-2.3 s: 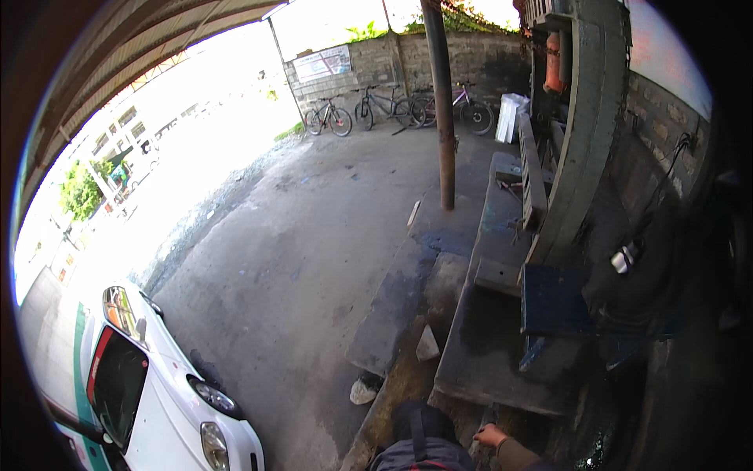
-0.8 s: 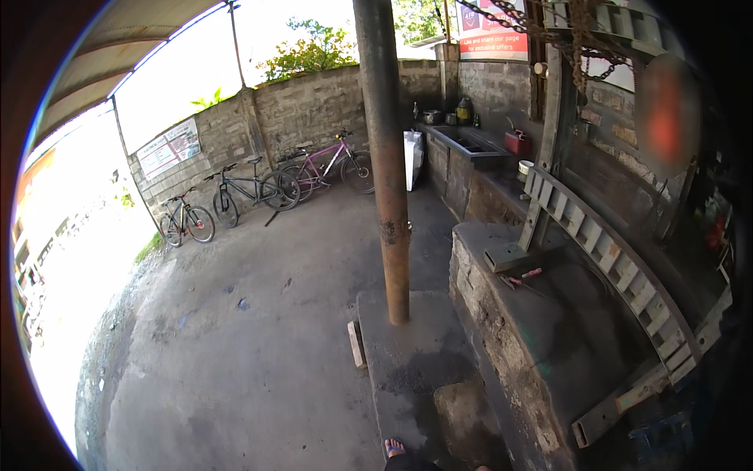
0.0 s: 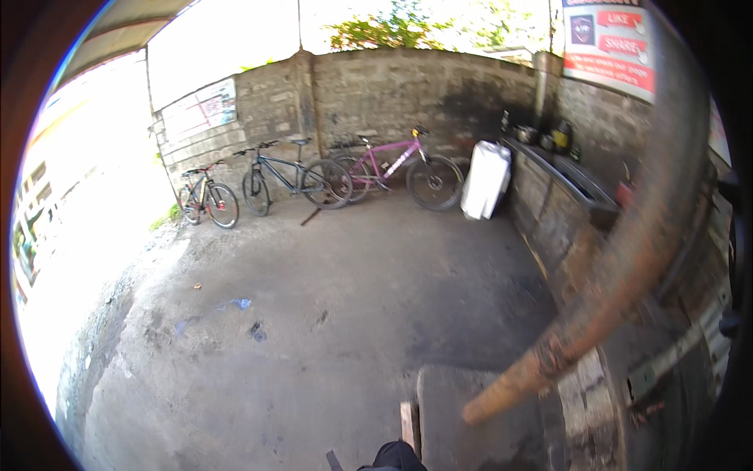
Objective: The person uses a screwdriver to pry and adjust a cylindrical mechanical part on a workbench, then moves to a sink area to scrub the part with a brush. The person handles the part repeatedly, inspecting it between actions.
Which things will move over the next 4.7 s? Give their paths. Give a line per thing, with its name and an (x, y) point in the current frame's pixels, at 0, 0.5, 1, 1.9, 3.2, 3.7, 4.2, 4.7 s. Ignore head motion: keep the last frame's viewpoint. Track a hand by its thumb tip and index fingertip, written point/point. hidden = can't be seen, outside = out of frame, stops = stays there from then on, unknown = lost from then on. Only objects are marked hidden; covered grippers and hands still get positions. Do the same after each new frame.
cylindrical metal solenoid housing: hidden (301, 362) (345, 295) (470, 206) (571, 180) (576, 192) (577, 202) (577, 202)
small dark metal plunger: hidden (428, 334) (479, 286) (534, 227) (579, 223) hidden hidden hidden
left hand: outside (312, 369)/(304, 365) (353, 297)/(349, 298) (474, 207)/(471, 207) (573, 178)/(572, 182) (578, 191)/(578, 193) (581, 200)/(579, 204) (583, 201)/(581, 206)
right hand: outside (424, 333)/(424, 336) (452, 313)/(451, 315) (533, 224)/(532, 228) (581, 222)/(581, 225) (574, 211)/(577, 217) (581, 210)/(582, 215) (582, 202)/(583, 205)

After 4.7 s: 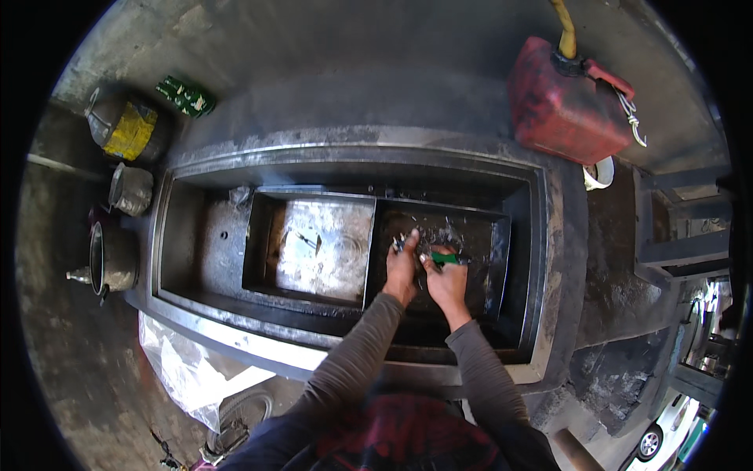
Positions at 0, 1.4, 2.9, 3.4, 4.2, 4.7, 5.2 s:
cylindrical metal solenoid housing: (406, 251) (420, 272) (415, 274) (418, 275) (419, 265) (408, 262) (418, 256)
green-handled cleaning brush: (439, 258) (440, 257) (462, 261) (457, 255) (440, 261) (419, 288) (447, 262)
left hand: (416, 230)/(414, 232) (421, 292)/(412, 271) (423, 288)/(418, 263) (423, 287)/(417, 268) (405, 252)/(416, 255) (404, 243)/(413, 248) (402, 242)/(414, 245)
right hand: (428, 252)/(434, 248) (437, 254)/(444, 247) (447, 265)/(453, 267) (437, 256)/(442, 259) (430, 268)/(428, 252) (423, 275)/(421, 261) (433, 267)/(433, 252)

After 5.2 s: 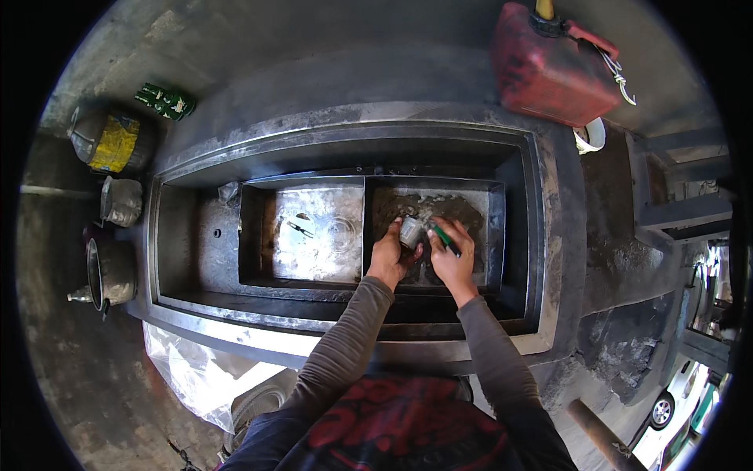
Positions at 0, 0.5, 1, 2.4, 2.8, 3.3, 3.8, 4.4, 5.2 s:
cylindrical metal solenoid housing: (411, 233) (397, 230) (400, 234) (419, 232) (420, 236) (425, 234) (418, 228) (430, 226) (414, 215)
green-handled cleaning brush: (440, 234) (438, 240) (420, 257) (433, 236) (436, 240) (439, 241) (428, 246) (455, 225) (452, 219)
left hand: (393, 220)/(406, 222) (383, 207)/(400, 215) (389, 208)/(405, 221) (408, 206)/(425, 216) (410, 212)/(428, 221) (410, 210)/(428, 220) (406, 206)/(425, 218) (414, 201)/(432, 211) (413, 208)/(419, 209)
right hand: (427, 241)/(425, 226) (434, 239)/(437, 227) (416, 255)/(413, 239) (427, 248)/(424, 225) (431, 254)/(429, 225) (434, 251)/(434, 228) (427, 245)/(428, 231) (446, 227)/(449, 223) (430, 220)/(438, 224)

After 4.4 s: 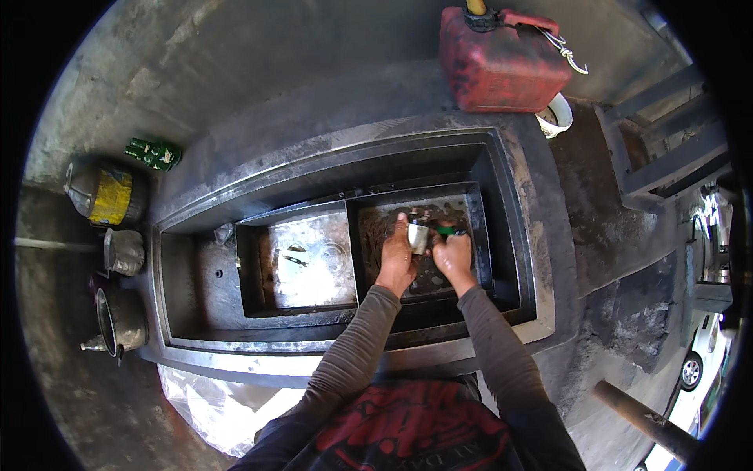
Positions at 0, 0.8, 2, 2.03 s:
cylindrical metal solenoid housing: (418, 235) (402, 228) (415, 246) (420, 245)
right hand: (435, 235)/(437, 230) (416, 230)/(425, 233) (425, 226)/(432, 228) (432, 224)/(439, 227)

